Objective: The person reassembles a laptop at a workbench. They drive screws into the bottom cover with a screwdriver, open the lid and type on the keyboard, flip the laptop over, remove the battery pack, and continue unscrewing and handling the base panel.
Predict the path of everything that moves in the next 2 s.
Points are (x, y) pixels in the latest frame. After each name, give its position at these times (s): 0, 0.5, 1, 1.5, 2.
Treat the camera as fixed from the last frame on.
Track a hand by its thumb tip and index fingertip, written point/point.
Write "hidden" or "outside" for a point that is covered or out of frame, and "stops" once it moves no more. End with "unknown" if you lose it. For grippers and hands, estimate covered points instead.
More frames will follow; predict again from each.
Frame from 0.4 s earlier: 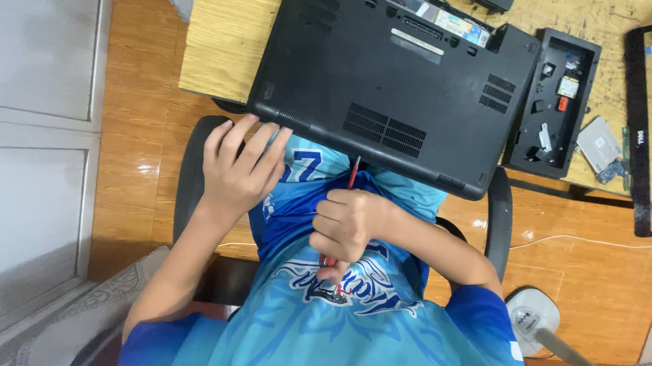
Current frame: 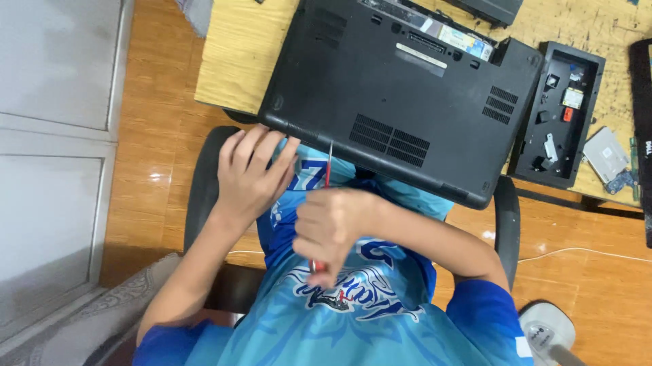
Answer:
red screwdriver handle: (320, 254) (316, 267) (387, 309) (524, 49) (484, 78)
red screwdriver shaft with metal tip: (328, 171) (326, 192) (379, 208) (401, 100) (353, 58)
left hand: (292, 155)/(295, 136) (289, 157)/(294, 139) (288, 171)/(288, 165) (406, 116)/(415, 83) (374, 71)/(375, 58)
right hand: (305, 283)/(322, 240) (305, 292)/(323, 251) (405, 358)/(391, 284) (609, 42)/(501, 85) (567, 38)/(476, 50)

